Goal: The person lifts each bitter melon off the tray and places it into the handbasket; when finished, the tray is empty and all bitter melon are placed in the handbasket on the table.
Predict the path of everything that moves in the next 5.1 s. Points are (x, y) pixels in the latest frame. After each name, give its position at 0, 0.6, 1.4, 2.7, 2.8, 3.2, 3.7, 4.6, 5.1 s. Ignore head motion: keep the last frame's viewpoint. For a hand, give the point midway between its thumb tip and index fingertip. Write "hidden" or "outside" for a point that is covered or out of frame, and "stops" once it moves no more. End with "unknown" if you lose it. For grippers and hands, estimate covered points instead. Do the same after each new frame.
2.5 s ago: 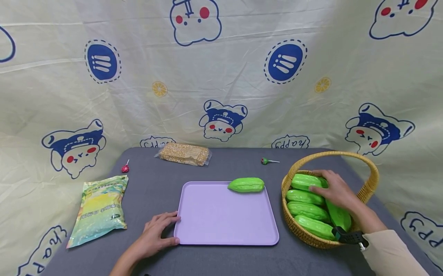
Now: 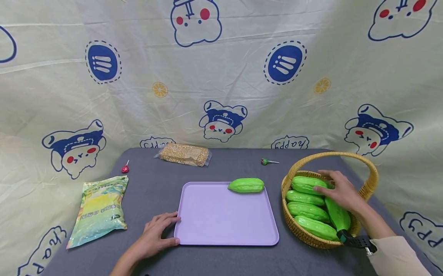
right hand: (322, 179) (319, 186) (296, 203) (248, 188) (247, 186) (247, 181) (249, 180) (249, 184) (247, 188)

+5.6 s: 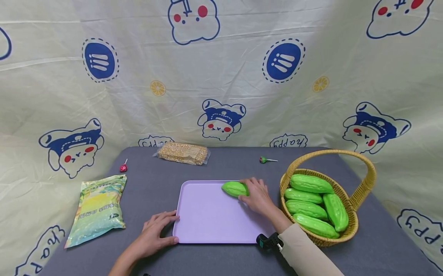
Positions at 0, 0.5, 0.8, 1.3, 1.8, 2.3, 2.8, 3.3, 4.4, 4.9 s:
green bitter melon: (240, 189) (237, 189) (237, 191) (247, 194) (267, 199) (288, 201) (306, 201) (315, 198) (310, 195) (308, 196)
right hand: (247, 188) (245, 188) (246, 189) (257, 192) (276, 198) (298, 201) (316, 199) (324, 196) (320, 194) (319, 194)

